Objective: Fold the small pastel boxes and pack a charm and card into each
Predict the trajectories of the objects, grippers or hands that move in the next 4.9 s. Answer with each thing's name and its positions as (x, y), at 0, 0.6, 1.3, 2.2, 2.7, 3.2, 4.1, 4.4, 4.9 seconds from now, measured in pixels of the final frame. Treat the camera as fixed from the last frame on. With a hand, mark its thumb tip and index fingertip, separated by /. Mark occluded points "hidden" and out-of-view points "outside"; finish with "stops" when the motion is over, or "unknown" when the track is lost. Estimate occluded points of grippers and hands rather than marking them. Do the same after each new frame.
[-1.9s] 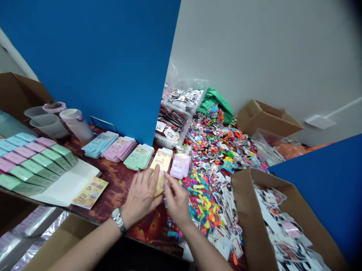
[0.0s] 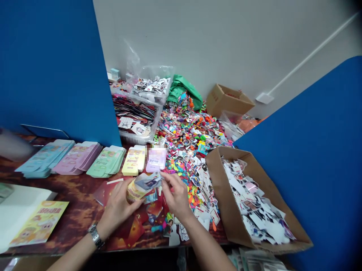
small yellow box: (137, 190) (148, 193) (152, 192) (153, 190) (153, 193) (154, 192) (146, 184) (143, 189) (138, 195)
left hand: (142, 196)/(136, 180) (149, 199)/(146, 180) (150, 201)/(150, 178) (152, 198)/(149, 175) (150, 200)/(149, 177) (150, 200)/(150, 176) (153, 191)/(144, 169) (148, 196)/(138, 174) (144, 200)/(135, 175)
right hand: (165, 182)/(159, 173) (194, 180)/(194, 172) (187, 180)/(186, 181) (161, 191)/(155, 188) (190, 143)/(191, 143) (185, 138)/(186, 140) (152, 166)/(153, 167) (155, 175)/(153, 176) (149, 193)/(141, 189)

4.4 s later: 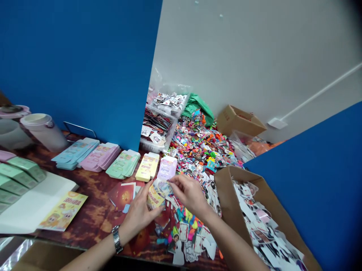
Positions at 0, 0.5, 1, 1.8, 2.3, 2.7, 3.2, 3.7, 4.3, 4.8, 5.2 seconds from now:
small yellow box: (156, 196) (156, 200) (156, 205) (141, 205) (82, 203) (95, 218) (95, 218) (95, 218) (95, 218) (101, 214) (81, 207)
small yellow box: hidden hidden hidden (146, 168) (145, 169) (141, 174) (147, 186) (151, 193) (146, 201) (142, 211) (140, 213)
left hand: (160, 204)/(153, 180) (158, 207)/(153, 180) (157, 212)/(156, 187) (141, 212)/(140, 185) (86, 207)/(85, 188) (145, 187)/(132, 165) (150, 191)/(142, 171) (152, 199)/(148, 175) (145, 210)/(141, 182) (101, 219)/(102, 198) (90, 212)/(84, 193)
right hand: (172, 183)/(169, 184) (167, 200)/(160, 195) (167, 201)/(164, 186) (148, 212)/(144, 192) (146, 174)/(148, 155) (149, 164)/(147, 153) (155, 192)/(150, 185) (158, 188)/(153, 184) (157, 198)/(155, 186) (159, 200)/(157, 191) (157, 199)/(156, 190)

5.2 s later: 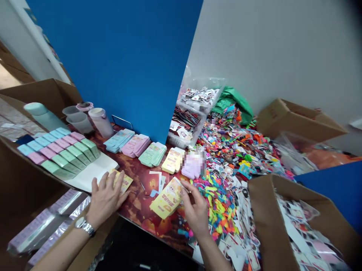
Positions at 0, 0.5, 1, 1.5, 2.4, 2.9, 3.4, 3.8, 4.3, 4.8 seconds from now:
small yellow box: (167, 199) (169, 201) (161, 194) (165, 201) (168, 193) (177, 199) (185, 205) (189, 208) (197, 205) (195, 198)
red card: hidden (182, 187) (178, 187) (179, 186) (189, 192) (177, 197) (185, 203) (188, 206) (191, 201) (194, 197)
left hand: (128, 189)/(125, 172) (170, 208)/(170, 185) (164, 204)/(160, 184) (164, 212)/(165, 190) (169, 199)/(167, 182) (176, 206)/(175, 183) (182, 213)/(182, 188) (185, 214)/(186, 191) (192, 212)/(195, 189) (189, 206)/(190, 184)
right hand: (183, 191)/(182, 183) (170, 197)/(167, 194) (178, 195)/(183, 179) (179, 197)/(184, 181) (202, 197)/(193, 190) (220, 214)/(213, 204) (216, 224)/(214, 227) (223, 206)/(220, 208) (203, 203)/(200, 199) (221, 186)/(216, 182)

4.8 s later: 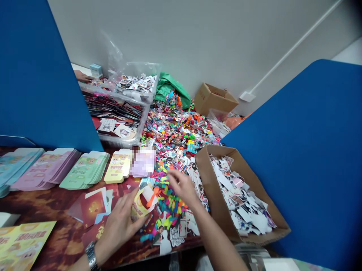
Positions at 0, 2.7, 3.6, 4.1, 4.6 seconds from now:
small yellow box: (143, 202) (142, 196) (132, 200) (125, 211) (125, 216)
red card: (144, 200) (141, 196) (134, 196) hidden hidden
small charm with metal ring: hidden hidden (148, 178) (146, 198) hidden
left hand: (143, 211)/(139, 187) (140, 206)/(137, 184) (139, 207)/(130, 185) (136, 214)/(130, 190) (133, 219)/(129, 197)
right hand: (169, 175)/(165, 173) (178, 142)/(178, 140) (153, 177)/(144, 176) (131, 211)/(128, 203) (139, 208)/(131, 200)

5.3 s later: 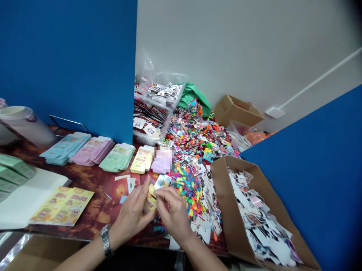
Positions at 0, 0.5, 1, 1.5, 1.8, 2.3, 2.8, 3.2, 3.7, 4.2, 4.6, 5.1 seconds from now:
small yellow box: (151, 198) (140, 205) (79, 206) (85, 209) (81, 216) stops
small yellow box: (142, 159) (142, 159) (142, 159) (140, 162) (137, 164) (141, 180) (144, 190) (145, 192) (142, 194) (128, 192) (134, 192) (133, 193)
glossy teal picture card: (162, 182) (162, 182) (162, 182) (162, 182) (162, 182) (162, 182) (162, 182) (162, 182) (162, 182) (160, 184) (161, 188) (146, 184)
left hand: (152, 203)/(150, 178) (140, 209)/(135, 181) (90, 208)/(80, 188) (91, 207)/(81, 186) (126, 190)/(111, 167) (142, 187)/(132, 168) (144, 198)/(145, 182) (145, 199)/(140, 173) (140, 197)/(138, 172) (138, 201)/(129, 175) (138, 200)/(132, 179) (142, 198)/(133, 180)
right hand: (159, 198)/(152, 194) (148, 207)/(147, 189) (141, 201)/(135, 189) (139, 171)/(140, 149) (141, 158)/(139, 151) (147, 185)/(145, 176) (154, 181)/(149, 176) (149, 189)/(144, 184) (147, 192)/(147, 176) (157, 186)/(159, 174) (165, 183)/(165, 175) (165, 186)/(160, 178)

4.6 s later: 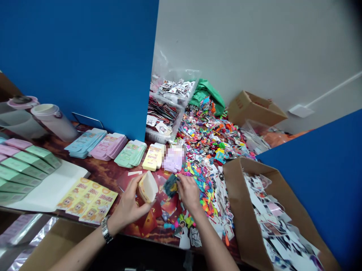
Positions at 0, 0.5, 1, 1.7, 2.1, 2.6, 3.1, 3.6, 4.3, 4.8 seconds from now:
small yellow box: (147, 188) (148, 189) (152, 187) (163, 194) (164, 194) (173, 195) (174, 194) (167, 192) (166, 188) (164, 188)
glossy teal picture card: (171, 185) (162, 181) (169, 181) (164, 191) (164, 192) (173, 192) (170, 190) (167, 189) (166, 187) (164, 186)
left hand: (151, 196)/(145, 175) (155, 194)/(146, 176) (157, 195)/(151, 177) (162, 201)/(159, 181) (162, 203)/(160, 183) (170, 203)/(169, 183) (172, 199)/(173, 181) (165, 199)/(163, 179) (162, 198)/(161, 178) (162, 197)/(160, 177)
right hand: (177, 181)/(177, 174) (179, 185)/(173, 176) (182, 185)/(179, 176) (204, 165)/(202, 162) (199, 160)/(198, 159) (200, 179)/(199, 180) (181, 194)/(176, 190) (185, 177)/(182, 175) (204, 163)/(199, 160) (208, 147)/(206, 146)

